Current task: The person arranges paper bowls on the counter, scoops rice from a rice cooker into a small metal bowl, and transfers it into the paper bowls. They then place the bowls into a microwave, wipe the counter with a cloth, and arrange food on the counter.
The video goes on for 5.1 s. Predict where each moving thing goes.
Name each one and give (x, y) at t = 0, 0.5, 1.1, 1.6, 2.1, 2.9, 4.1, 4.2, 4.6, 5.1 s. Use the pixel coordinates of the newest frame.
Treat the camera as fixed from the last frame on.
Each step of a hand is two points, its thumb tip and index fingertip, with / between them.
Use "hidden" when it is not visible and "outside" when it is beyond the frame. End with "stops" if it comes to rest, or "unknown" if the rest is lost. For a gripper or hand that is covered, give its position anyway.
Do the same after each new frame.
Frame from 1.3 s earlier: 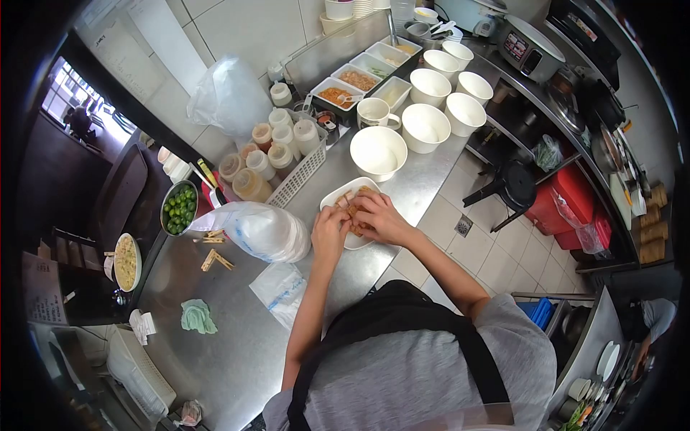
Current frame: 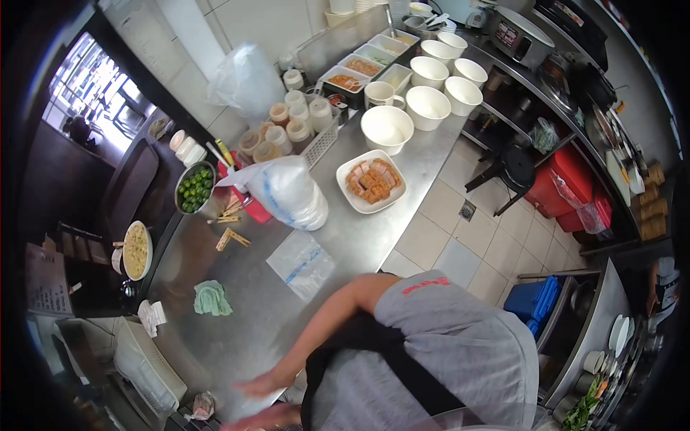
white square plate of sliced pork: (371, 181) (371, 181) (376, 181) (362, 243) (207, 265) (155, 200) stops
green cloth: (211, 298) (208, 296) (272, 403) (202, 311) (244, 402) (210, 346) stops
small white square sauce dish: hidden hidden hidden (184, 150) (184, 150) (184, 150) (172, 177) stops
squeeze bottle of light brown sauce: (267, 155) (267, 155) (267, 155) (267, 155) (267, 155) (267, 155) (267, 155) (267, 155) (268, 147) (146, 122)
left hand: (231, 414)/(217, 418) (223, 298)/(198, 294) (279, 411)/(271, 404) (216, 314)/(211, 306) (239, 409)/(237, 405) (220, 341)/(215, 333) stops
right hand: (266, 395)/(236, 384) (321, 259)/(317, 268) (404, 192)/(403, 183) (396, 244)/(388, 232) (228, 252)/(221, 246) (166, 194)/(167, 190) (169, 182)/(163, 167) (166, 174)/(167, 146) (251, 165)/(273, 136) (129, 146)/(134, 99)

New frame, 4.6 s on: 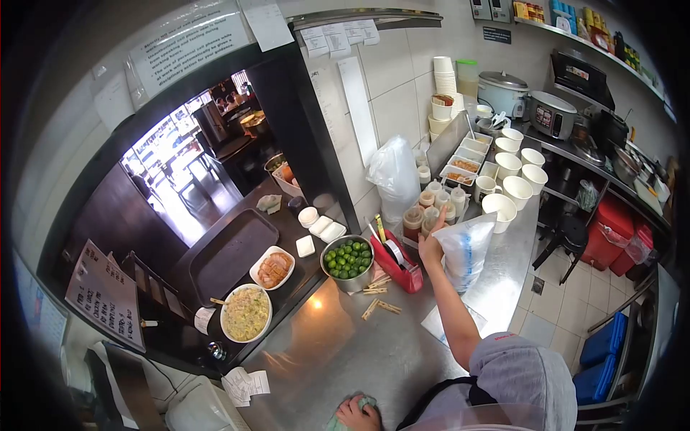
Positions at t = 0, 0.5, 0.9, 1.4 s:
squeeze bottle of light brown sauce: (431, 222) (359, 171) (335, 224) (316, 213)
right hand: (418, 236)/(447, 209) (344, 185)/(362, 144) (309, 234)/(304, 225) (314, 228)/(309, 227)

